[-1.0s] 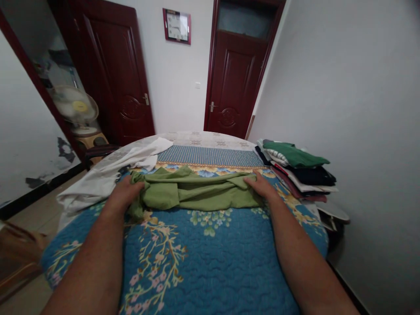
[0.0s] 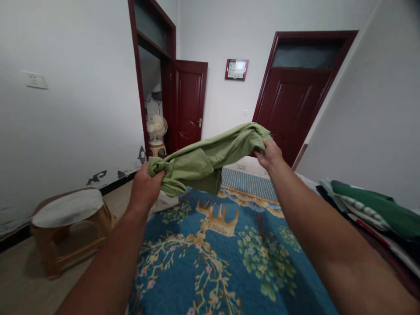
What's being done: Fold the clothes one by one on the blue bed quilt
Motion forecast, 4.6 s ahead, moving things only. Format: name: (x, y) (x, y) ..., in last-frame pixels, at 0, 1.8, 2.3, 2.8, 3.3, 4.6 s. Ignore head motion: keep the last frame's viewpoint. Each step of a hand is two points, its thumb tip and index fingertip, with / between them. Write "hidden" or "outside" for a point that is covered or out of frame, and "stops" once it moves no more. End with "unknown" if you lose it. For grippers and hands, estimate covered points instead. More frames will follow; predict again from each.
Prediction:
light green shirt: (207, 159) (187, 177) stops
dark green shirt: (374, 208) (374, 208) (374, 208) (400, 207) (266, 198) (257, 220)
right hand: (258, 142)/(259, 136) (357, 230)/(360, 218) (385, 230)/(406, 224) (405, 208)/(410, 209) (322, 205)/(318, 200) (274, 223)/(270, 225)

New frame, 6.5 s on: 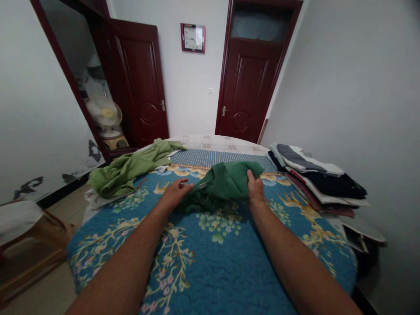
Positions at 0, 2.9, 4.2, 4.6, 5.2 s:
dark green shirt: (220, 186) (206, 188) (204, 189) (199, 186) (199, 191)
left hand: (195, 186)/(191, 181) (180, 191)/(181, 188) unknown
right hand: (247, 171)/(247, 169) (214, 212)/(207, 195) (249, 190)/(254, 187) (288, 178)/(285, 174) (275, 184)/(283, 178)

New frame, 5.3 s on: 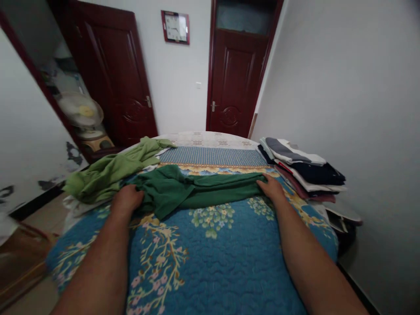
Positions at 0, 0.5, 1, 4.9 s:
dark green shirt: (194, 190) (199, 198) (141, 144) (104, 176)
gray and white striped shirt: (292, 152) (292, 152) (292, 152) (219, 205)
left hand: (144, 194)/(140, 193) (140, 177)/(150, 180) unknown
right hand: (258, 182)/(262, 177) (255, 181)/(250, 181) (190, 119)/(194, 111) unknown

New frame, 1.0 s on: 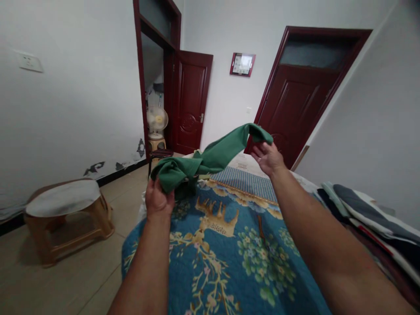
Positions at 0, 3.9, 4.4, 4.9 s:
dark green shirt: (210, 159) (178, 179) stops
gray and white striped shirt: (374, 214) (278, 253) (269, 270) (273, 273)

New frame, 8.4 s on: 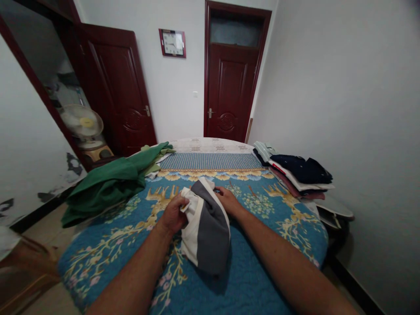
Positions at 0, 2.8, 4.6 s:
gray and white striped shirt: (206, 226) (201, 194) (198, 190)
left hand: (190, 204)/(191, 197) (178, 193)/(174, 187) (149, 187)/(147, 184)
right hand: (210, 193)/(210, 189) (230, 186)/(232, 186) (241, 177)/(238, 171)

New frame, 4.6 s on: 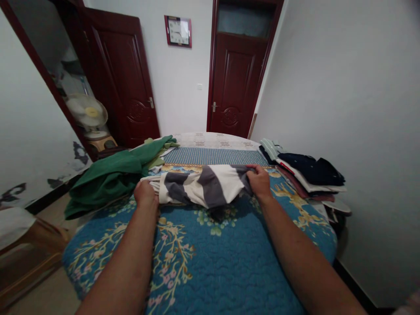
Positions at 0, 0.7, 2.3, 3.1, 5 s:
gray and white striped shirt: (203, 186) (204, 192) (211, 192) (203, 193) (193, 189)
left hand: (153, 181)/(151, 178) (180, 179)/(175, 179) (171, 177)/(165, 176) (171, 193)/(172, 188) unknown
right hand: (248, 175)/(245, 169) (215, 196)/(208, 193) (263, 169)/(261, 172) (239, 178)/(241, 175) (242, 194)/(242, 191)

